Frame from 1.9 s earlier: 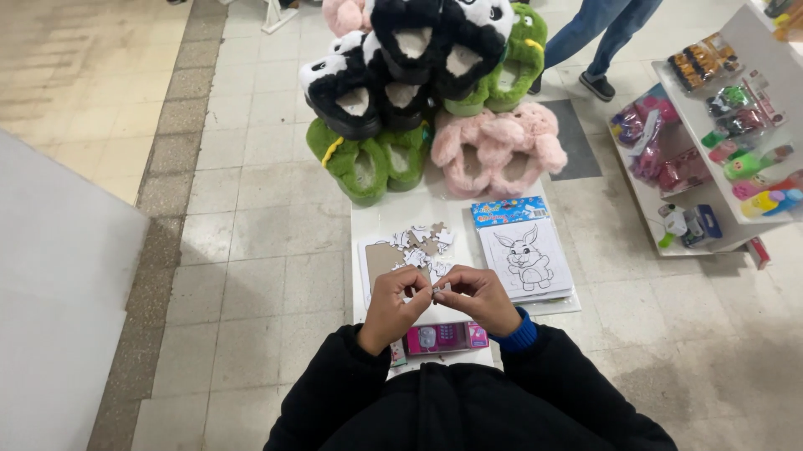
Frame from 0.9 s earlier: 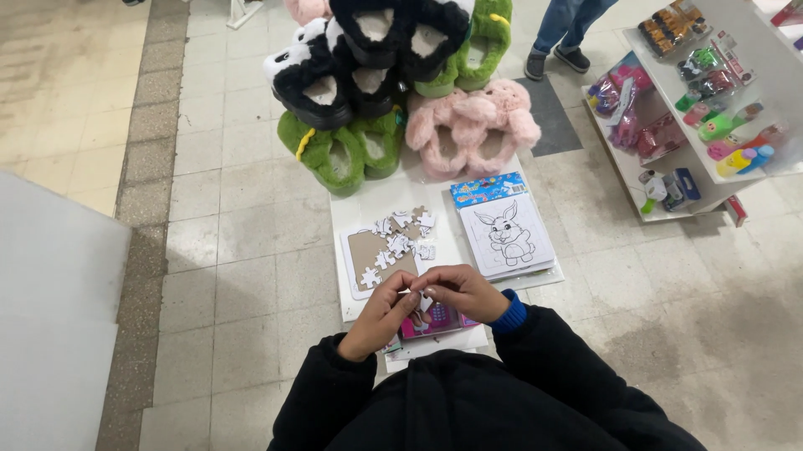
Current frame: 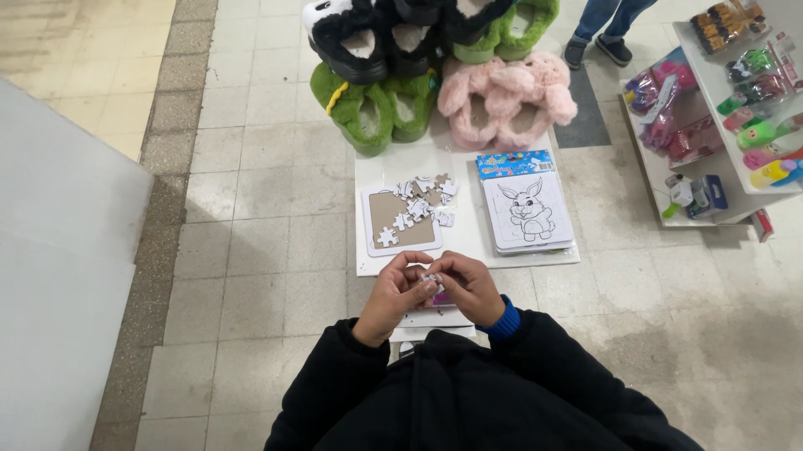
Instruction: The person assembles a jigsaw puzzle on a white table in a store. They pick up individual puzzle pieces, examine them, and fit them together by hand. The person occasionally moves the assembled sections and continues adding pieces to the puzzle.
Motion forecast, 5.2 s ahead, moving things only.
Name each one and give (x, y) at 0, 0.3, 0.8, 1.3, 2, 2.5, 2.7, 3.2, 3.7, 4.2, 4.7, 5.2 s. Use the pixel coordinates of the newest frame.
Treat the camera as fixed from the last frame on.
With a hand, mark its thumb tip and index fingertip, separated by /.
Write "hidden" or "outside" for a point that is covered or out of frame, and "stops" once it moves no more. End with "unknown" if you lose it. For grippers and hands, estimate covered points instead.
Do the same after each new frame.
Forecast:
white jigsaw puzzle piece: (432, 279) (432, 289) (434, 297) (423, 282) (418, 269) (419, 270) (428, 270) (437, 280) (450, 299) (434, 327) (429, 341) (445, 321)
left hand: (433, 285)/(431, 262) (433, 290)/(420, 287) (437, 304)/(426, 296) (425, 284)/(427, 281) (424, 280)/(410, 281) (416, 269)/(412, 259) (427, 280)/(424, 270) (432, 280)/(430, 273) (445, 300)/(446, 293) (432, 335)/(429, 329) (429, 345)/(426, 343) (442, 314)/(440, 310)
right hand: (435, 278)/(427, 278) (438, 282)/(434, 284) (432, 287)/(431, 290) (448, 248)/(449, 246) (426, 275)/(419, 264) (429, 279)/(425, 269) (435, 276)/(431, 268) (447, 275)/(436, 283) (457, 293)/(446, 298) (441, 325)/(438, 330) (433, 335)/(435, 342) (477, 314)/(470, 323)

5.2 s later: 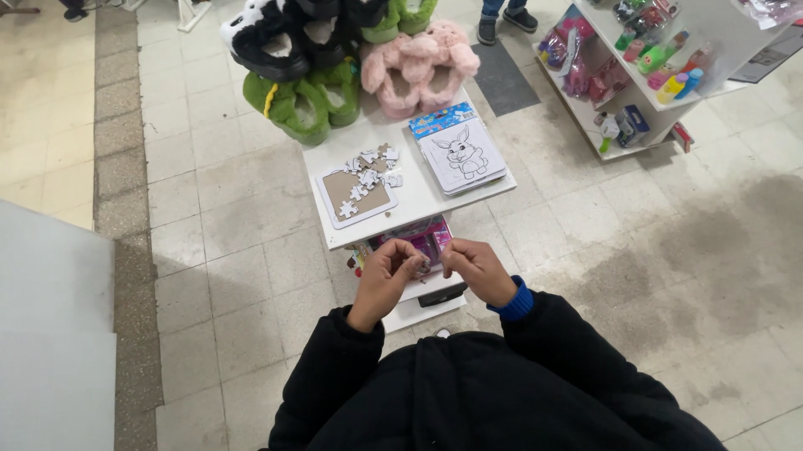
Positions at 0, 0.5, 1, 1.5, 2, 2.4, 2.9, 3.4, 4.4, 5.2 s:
white jigsaw puzzle piece: (423, 264) (429, 253) (420, 255) (421, 267) (421, 273) (426, 275) (405, 249) (400, 267) (364, 229) (384, 226)
left hand: (418, 258)/(416, 257) (426, 260)/(418, 241) (420, 262)/(418, 250) (419, 269)/(415, 263) (420, 275)/(414, 272) (423, 277)/(418, 272) (404, 255)/(397, 236) (401, 270)/(398, 266) (363, 227)/(373, 220) (382, 228)/(380, 229)
right hand: (449, 253)/(446, 263) (442, 247)/(434, 245) (435, 252)/(428, 250) (430, 262)/(424, 269) (427, 270)/(425, 276) (432, 263)/(431, 272) (435, 264)/(432, 257) (409, 267)/(409, 268) (398, 218)/(404, 218) (391, 226)/(385, 226)

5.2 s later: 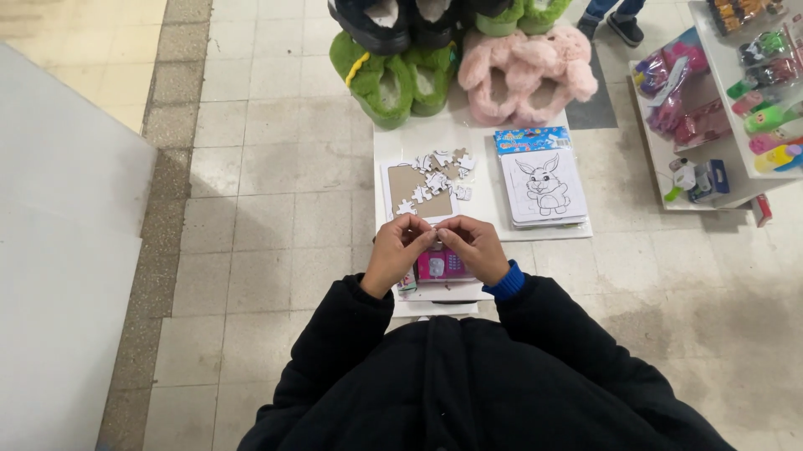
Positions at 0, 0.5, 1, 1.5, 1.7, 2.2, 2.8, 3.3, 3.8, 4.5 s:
white jigsaw puzzle piece: (435, 233) (440, 246) (439, 248) (431, 236) (416, 226) (409, 219) hidden hidden hidden hidden
bunch of white jigsaw puzzle pieces: (429, 188) (429, 188) (429, 188) (429, 188) (429, 188) (429, 188) (431, 188) (428, 186) (427, 200) (425, 206)
left hand: (433, 235)/(429, 235) (436, 248)/(432, 244) (436, 252)/(433, 249) (423, 238)/(427, 225) (415, 232)/(418, 213) (413, 219)/(408, 219) (425, 218)/(422, 196) (421, 220)/(416, 206) (424, 219)/(416, 197) (417, 218)/(408, 202)
right hand: (442, 235)/(435, 231) (444, 245)/(439, 248) (442, 248)/(436, 251) (457, 230)/(452, 238) (466, 226)/(461, 240) (470, 222)/(463, 211) (453, 186)/(453, 166) (441, 194)/(439, 172) (452, 200)/(450, 189) (448, 199)/(452, 191)

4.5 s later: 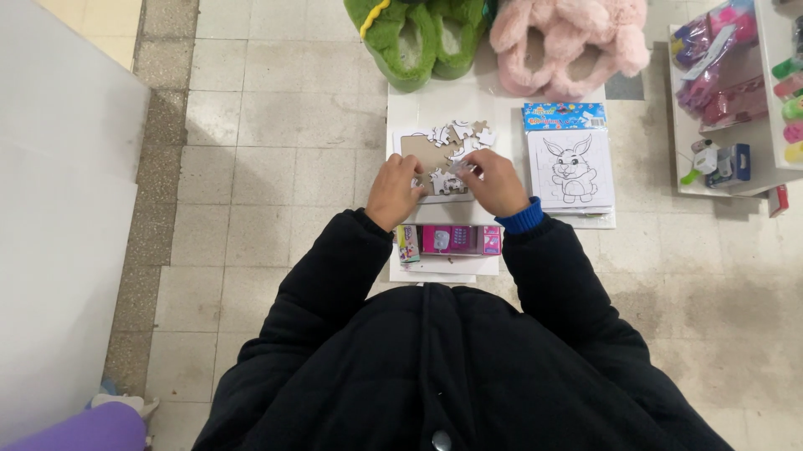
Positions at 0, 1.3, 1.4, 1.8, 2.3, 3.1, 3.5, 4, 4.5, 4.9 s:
bunch of white jigsaw puzzle pieces: (434, 180) (418, 171) (418, 173) (413, 175) (412, 170) (408, 173) (409, 177) (417, 172) (424, 179) (421, 187)
white jigsaw puzzle piece: (439, 180) (439, 180) (439, 180) (439, 180) (433, 175) (432, 176) (433, 183) (450, 160) hidden hidden
left hand: (423, 191)/(415, 173) (415, 161)/(417, 158) (412, 160)/(417, 156) (412, 168)/(413, 160) (409, 168)/(411, 155) (381, 154)/(407, 153) (384, 151)/(411, 152) (412, 159)/(416, 149) (422, 172)/(425, 159) (406, 162)/(424, 159)
right hand: (459, 172)/(464, 164) (449, 171)/(454, 162) (441, 181)/(447, 173) (480, 158)/(477, 155) (432, 185)/(436, 170) (431, 193)/(431, 173) (429, 193)/(436, 172) (450, 166)/(450, 151) (451, 189)/(445, 171) (432, 179)/(434, 160)

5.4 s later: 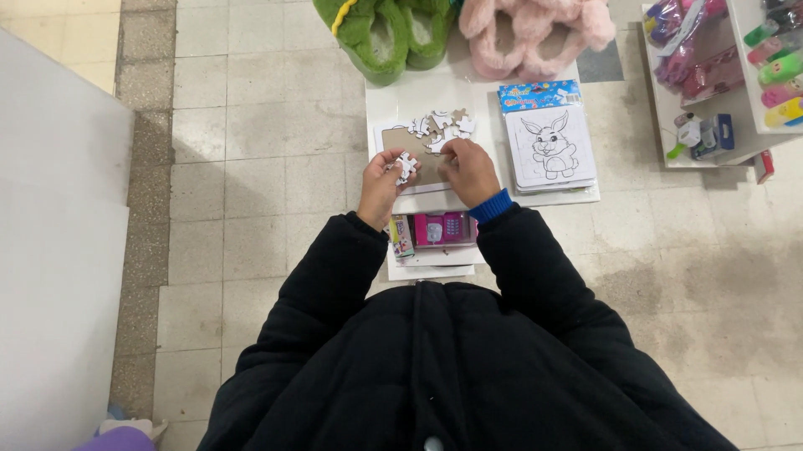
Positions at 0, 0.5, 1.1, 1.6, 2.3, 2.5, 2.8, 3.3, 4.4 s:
right hand: (441, 169)/(447, 151) (450, 161)/(450, 144) (440, 152)/(442, 127) (433, 156)/(434, 133) (451, 139)/(437, 123) (437, 125)/(448, 106) (444, 124)/(447, 115) (416, 133)/(424, 114) (413, 142)/(414, 134)

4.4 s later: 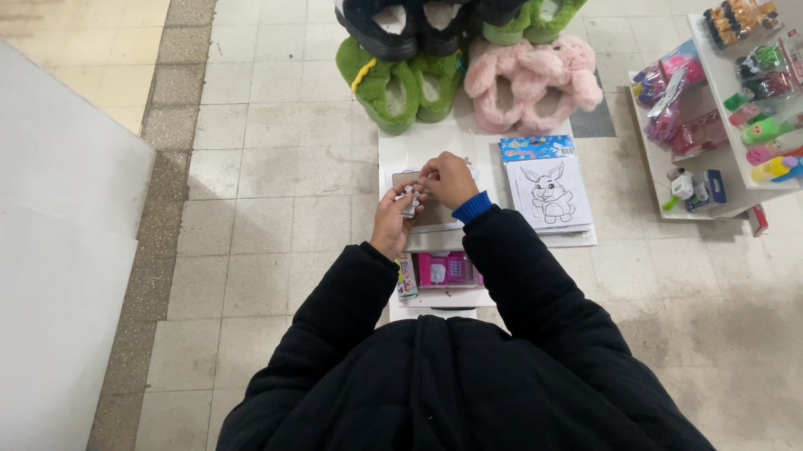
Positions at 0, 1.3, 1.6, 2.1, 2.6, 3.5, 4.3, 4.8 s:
bunch of white jigsaw puzzle pieces: (409, 199) (422, 216) (416, 220) (361, 241) (360, 260) (378, 250) (411, 254) (407, 253)
white jigsaw puzzle piece: hidden hidden hidden (418, 177) (416, 189) (403, 223) hidden hidden
left hand: (410, 192)/(412, 182) (410, 199)/(424, 197) (420, 210)/(424, 203) (355, 234)/(359, 220) (348, 244)/(362, 236) (364, 233)/(384, 227) (387, 223)/(428, 224) (395, 229)/(417, 236)
right hand: (423, 182)/(424, 174) (433, 208)/(425, 196) (425, 217)/(420, 196) (424, 181)/(414, 169) (417, 190)/(411, 177) (416, 214)/(412, 194) (415, 262)/(414, 239) (424, 245)/(425, 231)

